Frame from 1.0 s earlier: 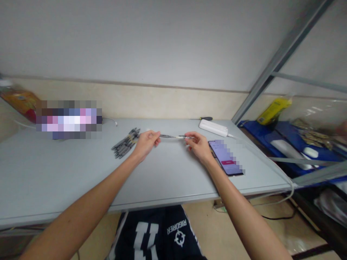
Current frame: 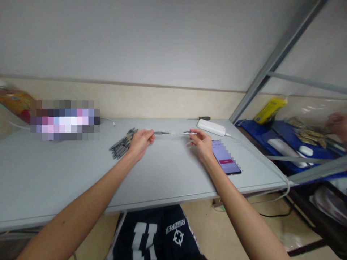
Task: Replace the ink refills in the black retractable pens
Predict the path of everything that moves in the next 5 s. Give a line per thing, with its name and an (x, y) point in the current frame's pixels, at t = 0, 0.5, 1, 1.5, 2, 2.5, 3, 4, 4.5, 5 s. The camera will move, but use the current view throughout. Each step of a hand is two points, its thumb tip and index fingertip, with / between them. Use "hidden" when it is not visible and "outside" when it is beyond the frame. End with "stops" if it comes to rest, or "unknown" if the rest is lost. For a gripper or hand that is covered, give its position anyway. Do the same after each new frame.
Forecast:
black retractable pen: (170, 133) (170, 133) (171, 135) (172, 137) (172, 137) (172, 138) stops
left hand: (155, 130)/(153, 135) (155, 130)/(153, 135) (159, 133)/(156, 136) (160, 134)/(156, 137) (162, 135)/(158, 137) (162, 135)/(158, 137) (162, 136)/(158, 137) (161, 136)/(156, 138) (164, 138)/(159, 138) (164, 137)/(162, 141)
right hand: (190, 134)/(190, 131) (190, 134)/(190, 131) (185, 137)/(185, 133) (182, 137)/(182, 142) (187, 132)/(182, 143) (185, 134)/(183, 149) (182, 136)/(183, 150) (181, 139)/(180, 143) (184, 134)/(186, 145) (179, 141)/(178, 140)

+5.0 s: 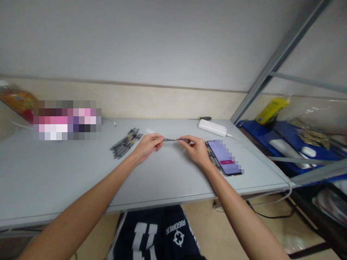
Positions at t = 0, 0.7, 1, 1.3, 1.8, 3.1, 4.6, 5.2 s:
black retractable pen: (173, 140) (172, 143) (173, 142) (173, 143) (173, 144) (172, 142) (187, 139) (185, 137)
left hand: (165, 137)/(163, 142) (166, 139)/(163, 143) (167, 139)/(164, 143) (168, 141)/(165, 145) (168, 143)/(166, 147) (168, 141)/(165, 147) (159, 141)/(161, 144) (148, 142)/(149, 137)
right hand: (180, 142)/(178, 140) (179, 144)/(178, 146) (180, 142)/(179, 147) (178, 144)/(177, 144) (177, 145)/(175, 147) (179, 143)/(177, 142) (204, 107)/(203, 123) (202, 111)/(202, 122)

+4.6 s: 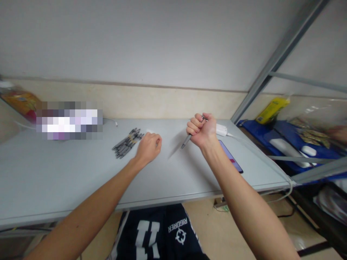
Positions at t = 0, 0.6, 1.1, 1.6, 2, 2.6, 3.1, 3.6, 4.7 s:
black retractable pen: (189, 138) (186, 137) (187, 138) (188, 137) (191, 143) (199, 158) (190, 144) (198, 148) (202, 143)
left hand: (160, 141)/(162, 143) (149, 141)/(150, 137) (148, 142)/(150, 138) (146, 142)/(150, 139) (146, 143)/(152, 139) (149, 141)/(153, 139) stops
right hand: (205, 106)/(204, 122) (202, 110)/(203, 121) (201, 112)/(203, 122) (201, 111)/(195, 117) (183, 129)/(180, 130) (192, 143)/(193, 144) (192, 145)/(190, 144) (197, 143)/(196, 142) (200, 142)/(202, 140)

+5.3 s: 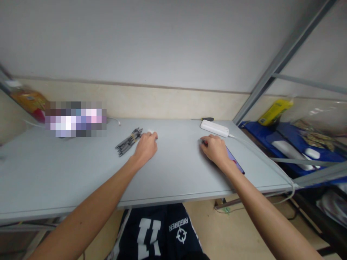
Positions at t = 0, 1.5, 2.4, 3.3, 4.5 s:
black retractable pen: hidden (178, 149) (172, 149) (174, 152) (176, 157)
left hand: (153, 141)/(157, 139) (171, 149)/(173, 148) (165, 149)/(166, 151) (170, 149)/(170, 152) (177, 148)/(173, 152)
right hand: (204, 144)/(202, 140) (172, 150)/(177, 158) (174, 148)/(175, 151) (172, 155)/(172, 159) (171, 161)/(182, 161)

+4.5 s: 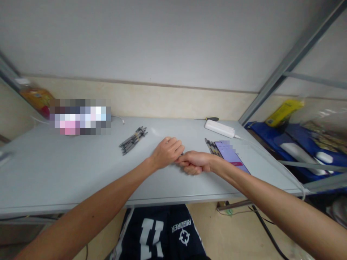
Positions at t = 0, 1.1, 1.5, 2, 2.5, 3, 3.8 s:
black retractable pen: (181, 157) (175, 145) (178, 141) (176, 136) stops
left hand: (181, 148)/(177, 152) (175, 147)/(173, 146) (173, 139)/(172, 145) (171, 135)/(169, 136) (167, 132)/(165, 135) (166, 131)/(163, 134) (165, 131)/(162, 133)
right hand: (175, 161)/(187, 161) (178, 140)/(181, 144) (181, 137)/(185, 143) (177, 139)/(182, 141) (177, 140)/(180, 137) (185, 134)/(185, 139) (187, 135)/(186, 136)

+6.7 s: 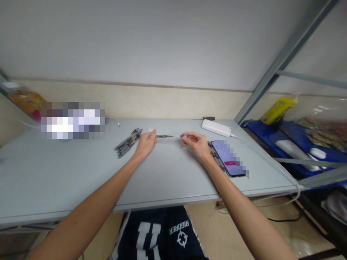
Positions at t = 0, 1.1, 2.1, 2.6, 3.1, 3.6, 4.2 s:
black retractable pen: (170, 136) (174, 137) (171, 140) (171, 141) (171, 141) (172, 145) (177, 147)
left hand: (156, 130)/(153, 141) (160, 132)/(159, 136) (160, 133)/(157, 136) (164, 136)/(158, 139) (168, 137)/(162, 140) (173, 144)/(173, 147) (174, 147)/(178, 149)
right hand: (182, 138)/(182, 135) (187, 132)/(184, 146) (181, 139)/(181, 145) (177, 144)/(176, 147) (174, 144)/(176, 142) (175, 146)/(177, 148) (176, 148)/(176, 149)

